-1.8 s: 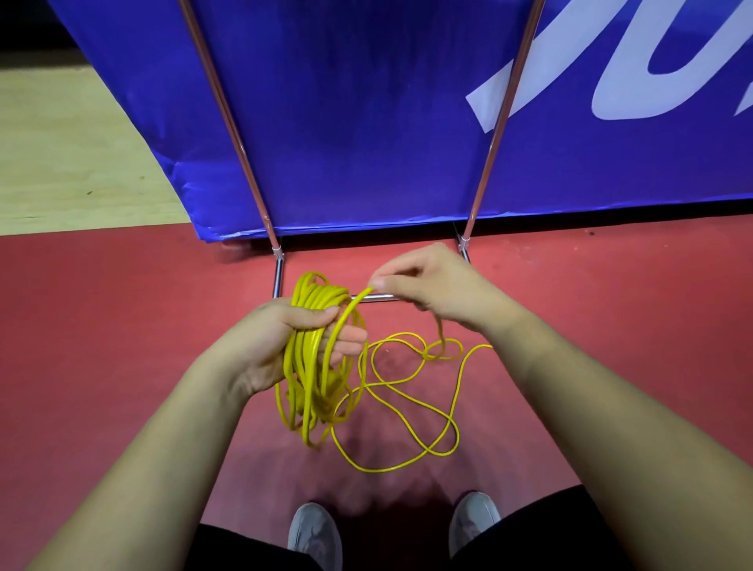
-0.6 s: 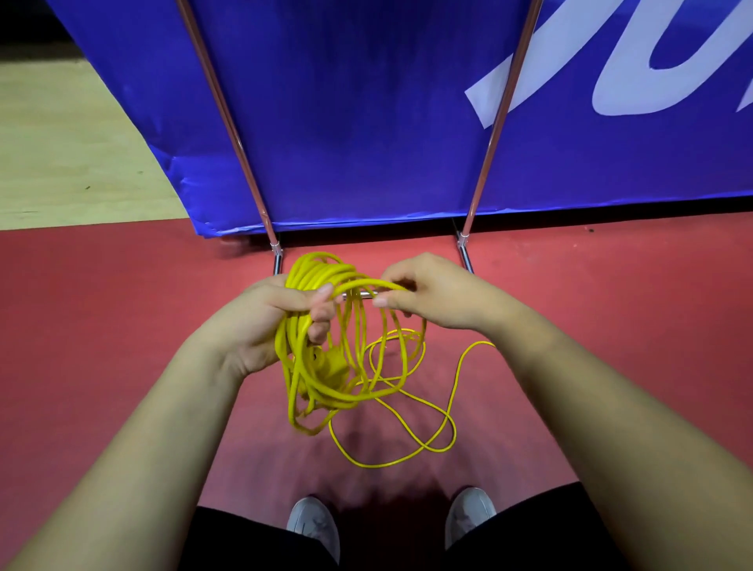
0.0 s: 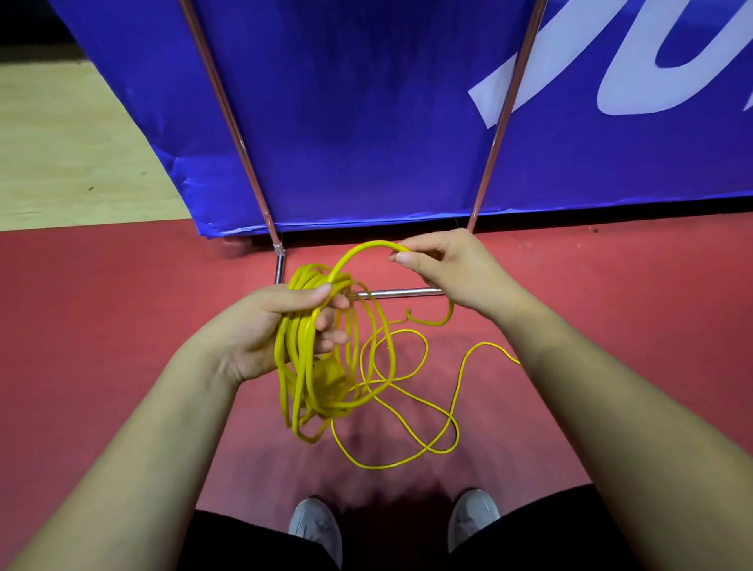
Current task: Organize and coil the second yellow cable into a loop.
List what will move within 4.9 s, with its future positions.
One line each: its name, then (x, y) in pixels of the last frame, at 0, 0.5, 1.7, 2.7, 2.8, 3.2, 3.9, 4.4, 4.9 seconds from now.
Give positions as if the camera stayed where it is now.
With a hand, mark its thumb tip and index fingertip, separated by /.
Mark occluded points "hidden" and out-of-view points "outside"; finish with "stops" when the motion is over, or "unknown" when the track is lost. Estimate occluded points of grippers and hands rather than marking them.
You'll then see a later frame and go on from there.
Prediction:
yellow extension cable: (318, 359) (308, 339) (302, 361) (295, 377) (299, 377) (283, 370) (296, 389) (297, 357) (276, 336)
left hand: (338, 301)/(351, 310) (308, 277)/(315, 278) (313, 289)/(316, 303) (305, 309)/(327, 324) (318, 317)/(339, 332) (297, 309)/(284, 306) (333, 329)/(341, 339) (288, 301)/(305, 301) (291, 272)/(300, 280)
right hand: (401, 255)/(395, 258) (418, 303)/(426, 309) (399, 294)/(396, 294) (380, 290)/(375, 291) (351, 309)/(345, 307) (400, 322)/(400, 316) (366, 282)/(367, 291) (406, 320)/(418, 329) (384, 324)/(391, 325)

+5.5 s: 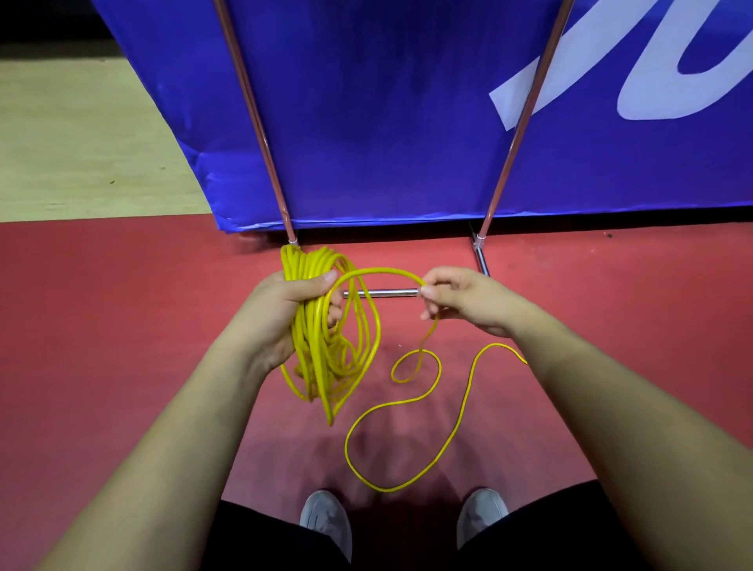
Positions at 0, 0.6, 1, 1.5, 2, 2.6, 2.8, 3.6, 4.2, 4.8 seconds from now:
yellow extension cable: (324, 336) (342, 354) (322, 354) (328, 363) (317, 366) (308, 362) (306, 378) (311, 317) (317, 347) (317, 356)
left hand: (340, 278)/(339, 282) (342, 278)/(323, 289) (338, 294)/(353, 297) (351, 310)/(354, 312) (328, 300)/(343, 309) (342, 328)/(343, 323) (357, 334)/(352, 335) (294, 252)/(307, 252) (346, 303)/(352, 302) (346, 311)/(361, 312)
right hand: (423, 292)/(422, 298) (398, 313)/(408, 324) (414, 263)/(407, 276) (381, 292)/(383, 298) (409, 291)/(400, 296) (421, 272)/(417, 276) (421, 264)/(419, 271) (448, 329)/(457, 334) (369, 281)/(373, 283) (390, 291)/(387, 295)

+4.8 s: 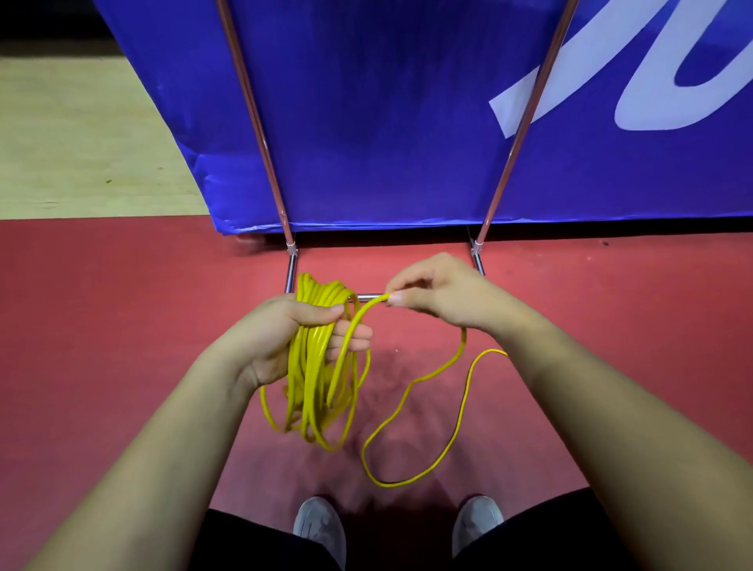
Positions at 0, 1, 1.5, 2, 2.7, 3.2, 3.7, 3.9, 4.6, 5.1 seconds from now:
yellow extension cable: (315, 363) (331, 367) (319, 380) (325, 374) (320, 339) (296, 325) (324, 351) (315, 356) (322, 373) (314, 354)
left hand: (346, 317)/(360, 318) (346, 309)/(349, 303) (351, 329)/(353, 330) (336, 282)/(356, 314) (310, 270)/(322, 277) (313, 273)/(318, 277) (331, 282)/(341, 285) (344, 320)/(353, 326) (352, 330)/(368, 334) (323, 304)/(337, 305)
right hand: (390, 297)/(387, 301) (375, 322)/(392, 328) (388, 290)/(384, 292) (403, 285)/(398, 287) (413, 309)/(424, 321) (402, 357)/(407, 360) (426, 314)/(424, 317) (429, 277)/(419, 278) (412, 276)/(397, 281) (421, 308)/(423, 310)

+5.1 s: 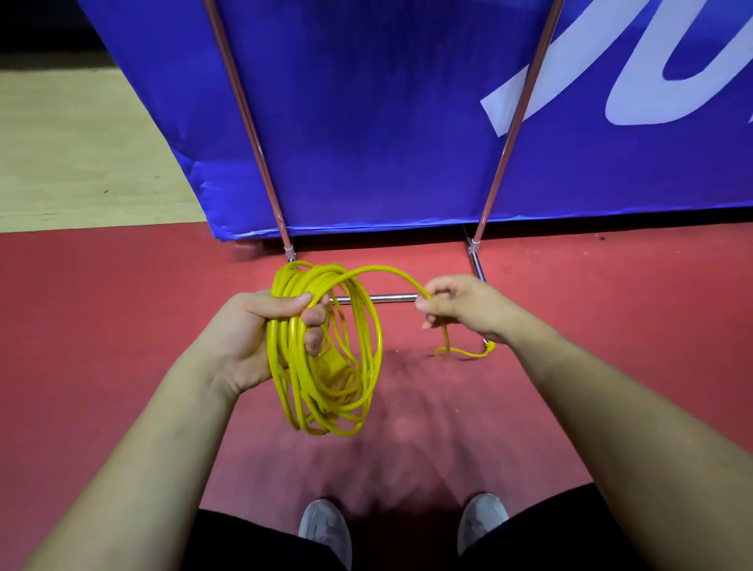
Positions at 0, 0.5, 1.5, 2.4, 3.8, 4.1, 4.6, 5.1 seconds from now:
yellow extension cable: (313, 356) (325, 380) (295, 334) (314, 365) (324, 381) (338, 397) (358, 370) (324, 358)
left hand: (320, 305)/(334, 305) (346, 325)/(355, 327) (322, 290)/(328, 289) (329, 308)/(355, 316) (354, 347)/(342, 343) (343, 391)/(338, 383) (347, 341)/(349, 284) (332, 320)/(336, 277)
right hand: (418, 307)/(420, 309) (360, 301)/(360, 304) (388, 358)/(390, 363) (375, 284)/(364, 285) (372, 310)/(355, 272) (364, 374)/(324, 284) (391, 323)/(401, 314) (399, 284)/(401, 276)

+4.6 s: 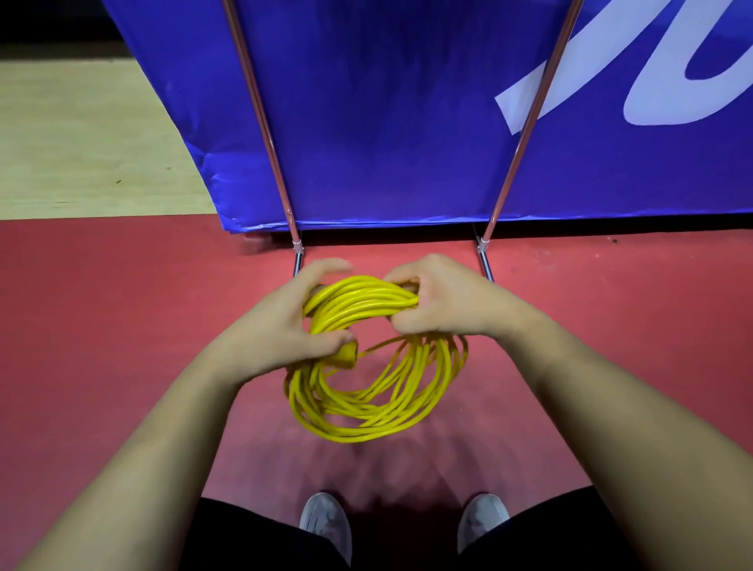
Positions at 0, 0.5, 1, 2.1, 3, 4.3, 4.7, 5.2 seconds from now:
yellow extension cable: (365, 365) (331, 352) (355, 370) (332, 360) (342, 369) (331, 351) (341, 354) (339, 366)
left hand: (355, 336)/(358, 279) (340, 314)/(345, 272) (360, 331)/(373, 292) (335, 299)/(327, 278) (337, 302)/(337, 287) (334, 290)/(328, 291) (331, 293)/(327, 292) (336, 303)/(335, 302)
right hand: (399, 319)/(409, 310) (408, 280)/(410, 273) (381, 273)/(376, 270) (354, 306)/(369, 268) (379, 314)/(376, 297) (364, 314)/(366, 320) (379, 299)/(390, 295) (342, 335)/(351, 311)

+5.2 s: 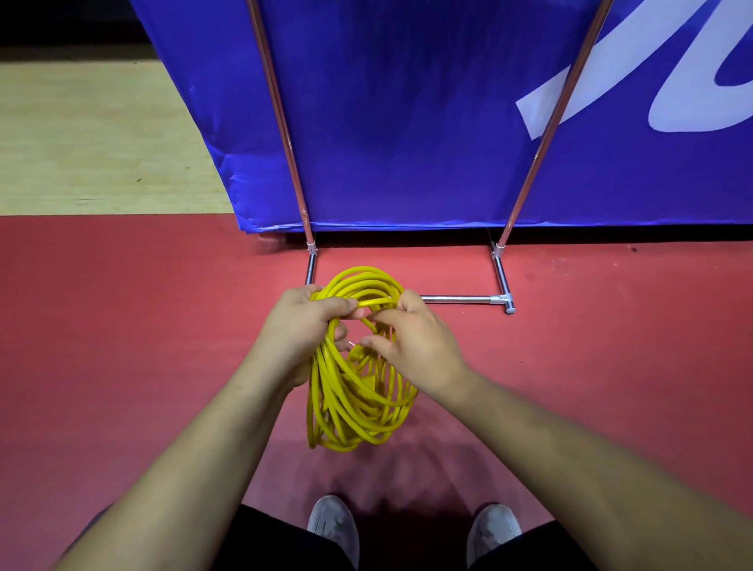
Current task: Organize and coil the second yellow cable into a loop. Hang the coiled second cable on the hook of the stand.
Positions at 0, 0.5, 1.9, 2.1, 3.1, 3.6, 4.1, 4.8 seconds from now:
yellow extension cable: (355, 371) (340, 334) (389, 363) (397, 363) (430, 336) (425, 304) (410, 185) outside
left hand: (354, 307)/(353, 306) (345, 299)/(340, 286) (392, 319)/(404, 260) (420, 319)/(427, 257) (458, 230)/(449, 177) (467, 199)/(466, 150) (418, 139)/(421, 101) outside
right hand: (359, 339)/(368, 315) (387, 327)/(380, 330) (408, 304)/(408, 280) (412, 297)/(410, 272) (464, 263)/(468, 279) (516, 191)/(543, 169) (440, 133)/(436, 115) outside

